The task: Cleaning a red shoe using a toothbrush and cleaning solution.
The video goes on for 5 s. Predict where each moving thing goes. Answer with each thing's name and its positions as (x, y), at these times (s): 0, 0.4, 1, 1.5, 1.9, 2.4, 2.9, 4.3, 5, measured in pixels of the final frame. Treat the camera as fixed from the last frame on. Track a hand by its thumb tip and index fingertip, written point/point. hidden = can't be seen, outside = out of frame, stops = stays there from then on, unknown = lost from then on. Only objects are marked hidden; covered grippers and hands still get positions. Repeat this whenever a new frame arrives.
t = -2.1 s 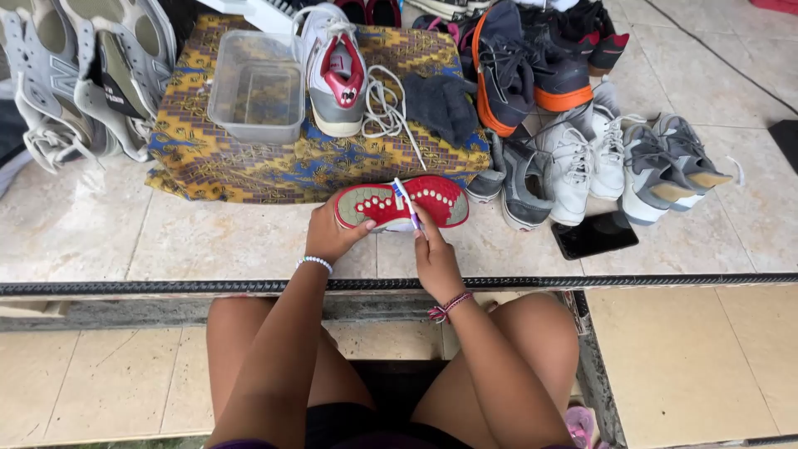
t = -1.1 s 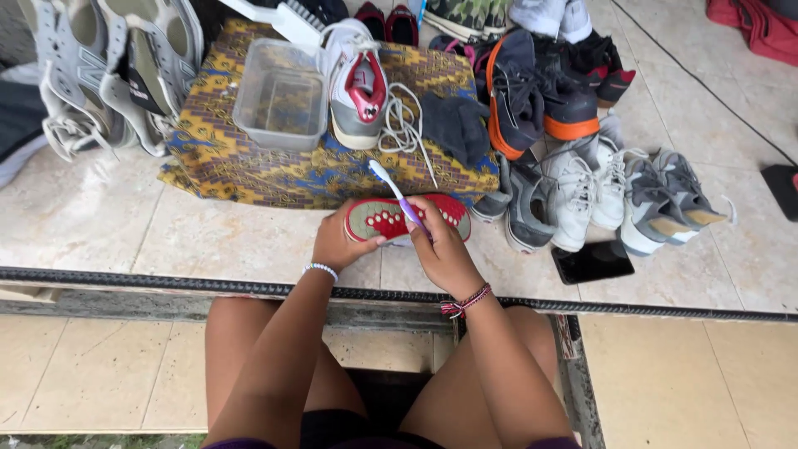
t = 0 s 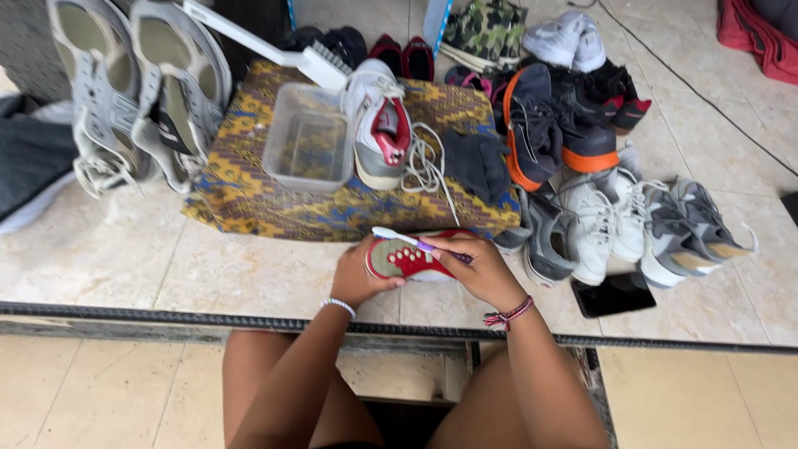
purple and white toothbrush: (421, 246) (426, 273) (418, 274) (428, 272) (428, 270) (412, 285) (404, 293) (385, 295) (390, 297)
left hand: (408, 284)/(388, 238) (411, 291)/(391, 246) (409, 286)/(394, 245) (410, 286)/(395, 245) (409, 282)/(395, 244) (407, 282)/(396, 242) (370, 254)/(387, 241) (355, 248)/(371, 272) (356, 249)/(376, 257)
right hand: (436, 251)/(422, 235) (440, 285)/(431, 270) (431, 287)/(422, 270) (439, 291)/(435, 273) (436, 292)/(431, 269) (428, 308)/(414, 274) (415, 322)/(407, 285) (387, 320)/(386, 281) (391, 322)/(395, 283)

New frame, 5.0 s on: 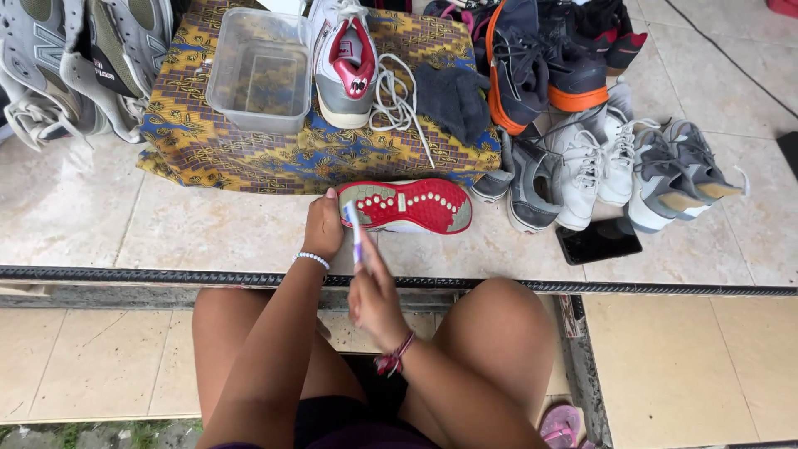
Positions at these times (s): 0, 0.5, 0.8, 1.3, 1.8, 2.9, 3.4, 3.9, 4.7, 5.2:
purple and white toothbrush: (358, 241) (384, 216) (372, 228) (382, 234) (378, 233) (377, 240) (382, 222) (366, 225) (338, 247) (372, 225)
left hand: (325, 197)/(349, 207) (351, 203)/(362, 194) (349, 203)/(358, 195) (361, 204)/(364, 187) (364, 206)/(367, 186) (347, 199)/(358, 186) (343, 197)/(359, 187) (316, 190)/(352, 194) (330, 196)/(346, 209) (321, 192)/(350, 192)
right hand: (359, 266)/(363, 227) (384, 234)/(395, 198) (372, 247)/(382, 213) (379, 251)/(393, 220) (375, 249)/(389, 218) (370, 254)/(384, 228) (380, 238)/(392, 207) (365, 246)/(373, 213) (339, 265)/(343, 231) (372, 241)/(381, 213)

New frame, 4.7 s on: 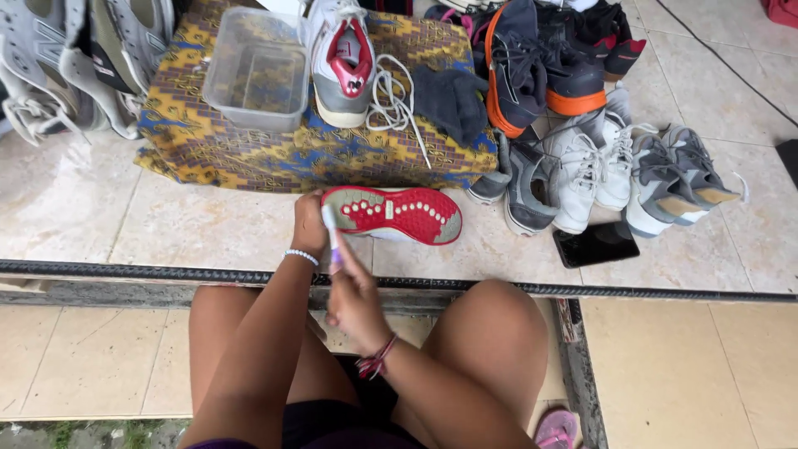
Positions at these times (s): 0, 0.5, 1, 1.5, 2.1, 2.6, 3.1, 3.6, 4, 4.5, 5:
sneaker with red sole: (391, 215) (392, 211) (393, 211) (400, 208) (399, 215) (397, 209) (391, 204) (391, 206) (371, 209) stops
purple and white toothbrush: (334, 246) (369, 224) (394, 218) (394, 224) (373, 235) (374, 237) (353, 237) (387, 213) (378, 221) (362, 244) (380, 218)
left hand: (328, 196)/(344, 209) (319, 192)/(348, 193) (346, 203)/(356, 190) (366, 225)/(365, 195) (359, 216)/(367, 194) (362, 168)/(368, 187) (345, 170)/(346, 197) (346, 170)/(347, 194) (325, 176)/(321, 194) (357, 175)/(349, 189) (353, 170)/(343, 190)
right hand: (335, 264)/(340, 230) (368, 241)/(378, 213) (388, 231)/(404, 205) (390, 237)/(406, 212) (372, 248)/(382, 219) (370, 250)/(380, 221) (350, 253)/(358, 223) (385, 227)/(397, 199) (374, 236)/(388, 204) (359, 262)/(367, 226) (375, 231)/(389, 199)

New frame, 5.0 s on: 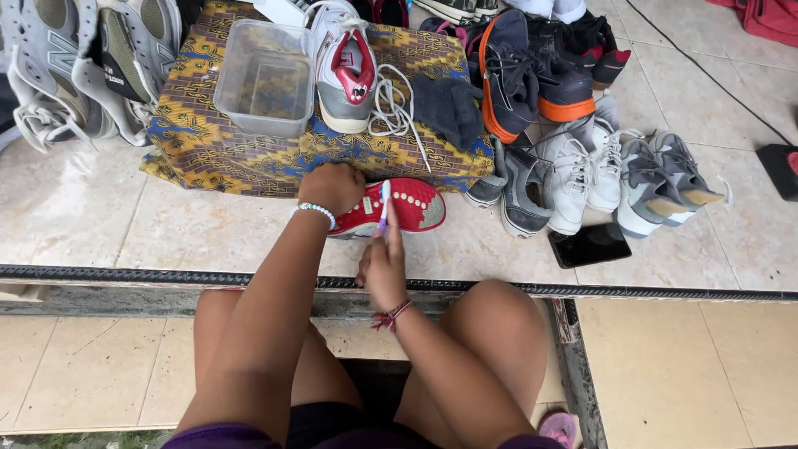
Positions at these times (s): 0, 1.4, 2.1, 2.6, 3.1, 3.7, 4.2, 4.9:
sneaker with red sole: (378, 208) (378, 213) (382, 213) (380, 216) (381, 226) (380, 221) (380, 214) (376, 220)
purple and white toothbrush: (383, 218) (384, 224) (370, 222) (380, 214) (367, 253) (389, 222) (390, 240) (408, 192)
left hand: (356, 173)/(346, 193) (366, 174)/(353, 188) (366, 178)/(354, 194) (368, 182)/(356, 193) (372, 185)/(357, 207) (366, 186)/(355, 199) stops
right hand: (379, 231)/(392, 200) (382, 235)/(392, 207) (368, 234)/(377, 205) (380, 227)/(389, 197) (362, 267)/(375, 235) (385, 235)/(396, 205) (387, 250)/(395, 224) (414, 198)/(410, 197)

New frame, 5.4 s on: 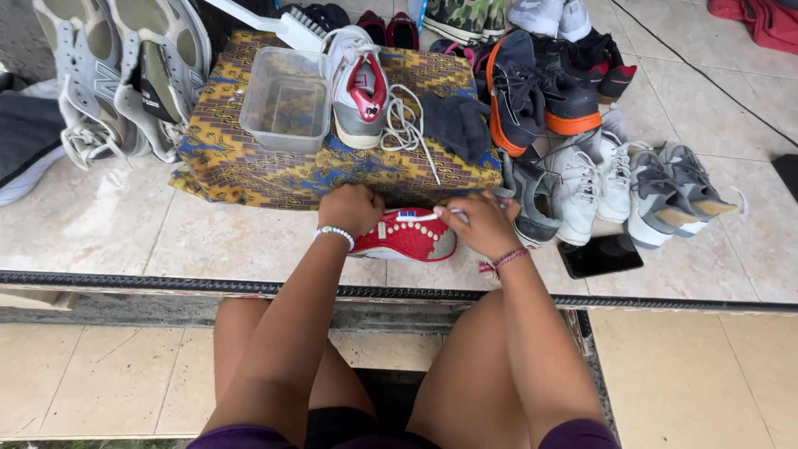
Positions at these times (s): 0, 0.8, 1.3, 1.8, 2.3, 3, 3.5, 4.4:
sneaker with red sole: (389, 234) (389, 240) (391, 244) (390, 242) (389, 248) (370, 240) stops
purple and white toothbrush: (439, 216) (427, 228) (443, 212) (429, 229) (438, 218) (418, 237) (431, 216) (427, 232)
left hand: (377, 203)/(368, 214) (376, 206)/(364, 223) (376, 209)/(364, 225) (378, 210)/(367, 222) (372, 215)/(364, 228) (354, 210)/(346, 221) stops
right hand: (438, 209)/(448, 224) (411, 221)/(434, 225) (428, 197)/(454, 211) (412, 219)/(438, 226) (427, 215)/(451, 218) (409, 222)/(432, 227) (423, 202)/(442, 212) (418, 221)/(433, 225)

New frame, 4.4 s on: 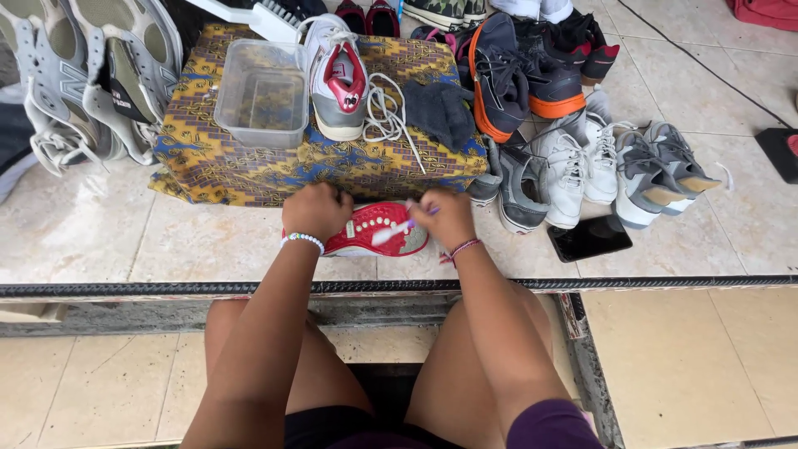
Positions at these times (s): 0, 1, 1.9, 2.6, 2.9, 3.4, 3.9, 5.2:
purple and white toothbrush: (414, 221) (425, 200) (401, 210) (389, 213) (393, 169) (320, 101) (281, 111) (396, 216)
right hand: (405, 211)/(420, 214) (432, 184)/(444, 199) (403, 192)/(419, 203) (391, 199)/(411, 207) (409, 186)/(413, 193) (345, 116)/(336, 111) (319, 122)/(305, 119) (415, 224)/(409, 213)

